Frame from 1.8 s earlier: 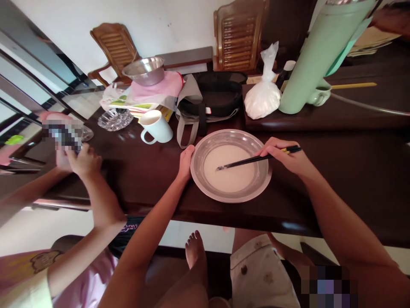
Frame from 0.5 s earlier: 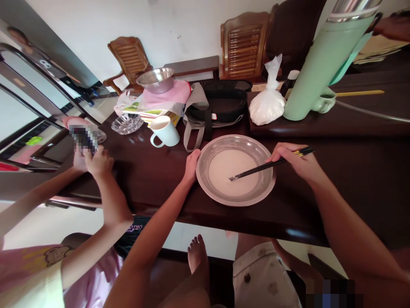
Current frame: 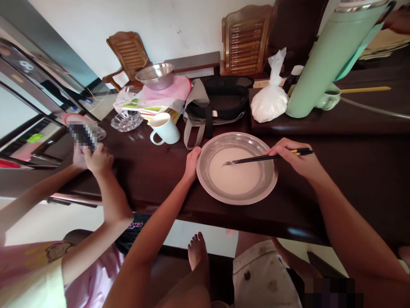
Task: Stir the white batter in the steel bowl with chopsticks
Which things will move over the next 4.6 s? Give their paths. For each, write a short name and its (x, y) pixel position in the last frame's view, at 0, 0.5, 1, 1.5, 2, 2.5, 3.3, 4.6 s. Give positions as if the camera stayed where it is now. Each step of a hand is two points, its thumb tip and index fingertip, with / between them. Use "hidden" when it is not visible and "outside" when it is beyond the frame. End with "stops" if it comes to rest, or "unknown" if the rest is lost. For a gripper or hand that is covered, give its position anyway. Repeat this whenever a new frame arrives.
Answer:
pair of black chopsticks: (269, 157) (277, 162) (267, 158) (277, 160) (267, 160) (278, 159) (274, 162) (277, 155)

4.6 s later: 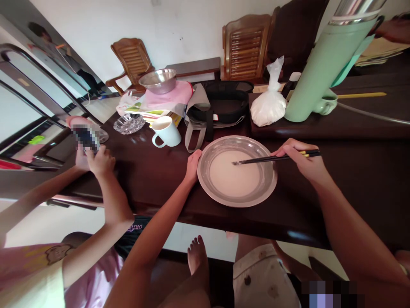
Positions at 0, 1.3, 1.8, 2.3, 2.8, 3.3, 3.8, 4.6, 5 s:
pair of black chopsticks: (276, 158) (269, 159) (282, 161) (267, 165) (272, 158) (273, 167) (269, 160) (280, 162) (279, 166)

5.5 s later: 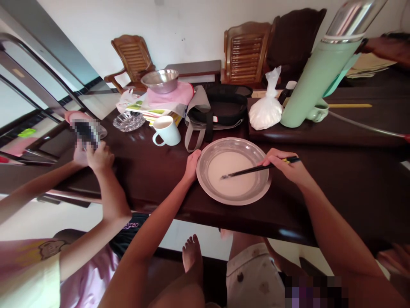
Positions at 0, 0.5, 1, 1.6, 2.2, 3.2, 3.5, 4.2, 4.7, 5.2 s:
pair of black chopsticks: (260, 168) (269, 162) (262, 169) (272, 166) (268, 161) (264, 163) (262, 165) (262, 163) (276, 166) (261, 166)
right hand: (269, 157)/(267, 166) (275, 151)/(272, 162) (271, 154)/(268, 165) (278, 150)/(273, 163) (275, 151)/(271, 161) (272, 154)/(268, 162) (272, 155)/(268, 164) (271, 156)/(267, 164) (279, 151)/(275, 164) (270, 156)/(266, 165)

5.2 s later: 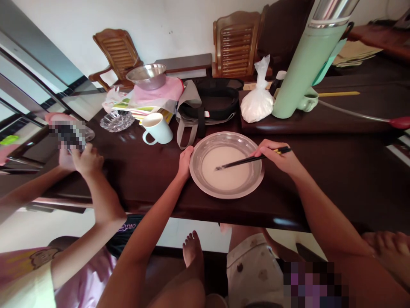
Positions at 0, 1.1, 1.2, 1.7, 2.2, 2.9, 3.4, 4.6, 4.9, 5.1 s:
pair of black chopsticks: (253, 159) (255, 156) (263, 154) (256, 161) (262, 154) (265, 152) (259, 158) (261, 153) (257, 154) (264, 158)
right hand: (261, 148)/(259, 157) (262, 146)/(259, 155) (269, 141)/(265, 152) (263, 147)/(261, 158) (267, 143)/(264, 154) (270, 140)/(266, 151) (267, 144)/(263, 156) (267, 142)/(263, 152) (264, 144)/(261, 153) (268, 142)/(265, 155)

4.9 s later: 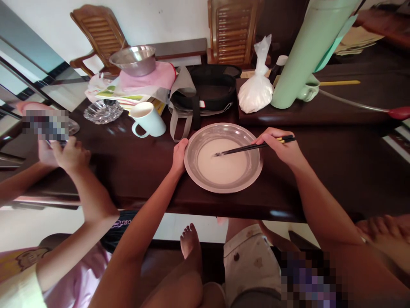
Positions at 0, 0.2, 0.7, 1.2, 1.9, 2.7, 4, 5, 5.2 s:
pair of black chopsticks: (255, 146) (262, 150) (256, 146) (263, 148) (264, 149) (253, 149) (260, 152) (265, 151) (255, 148)
right hand: (262, 135)/(259, 145) (267, 132)/(264, 147) (266, 133)/(261, 144) (270, 129)/(265, 144) (272, 130)/(267, 144) (262, 138)/(258, 147) (266, 137)/(262, 149) (268, 135)/(264, 148) (261, 139)/(257, 147)

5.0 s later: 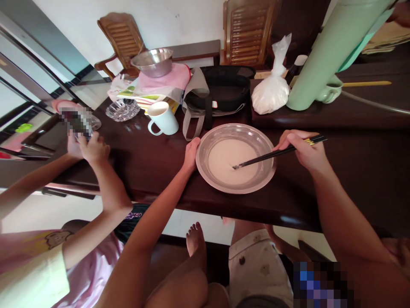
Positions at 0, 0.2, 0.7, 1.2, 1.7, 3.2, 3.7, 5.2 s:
pair of black chopsticks: (279, 152) (268, 149) (281, 151) (266, 151) (283, 147) (283, 148) (270, 151) (265, 150)
right hand: (283, 136)/(278, 149) (275, 139)/(270, 148) (285, 135)/(280, 148) (276, 139)/(271, 149) (288, 131)/(281, 140) (288, 131)/(277, 138) (279, 137)/(270, 144) (274, 140)/(266, 148)

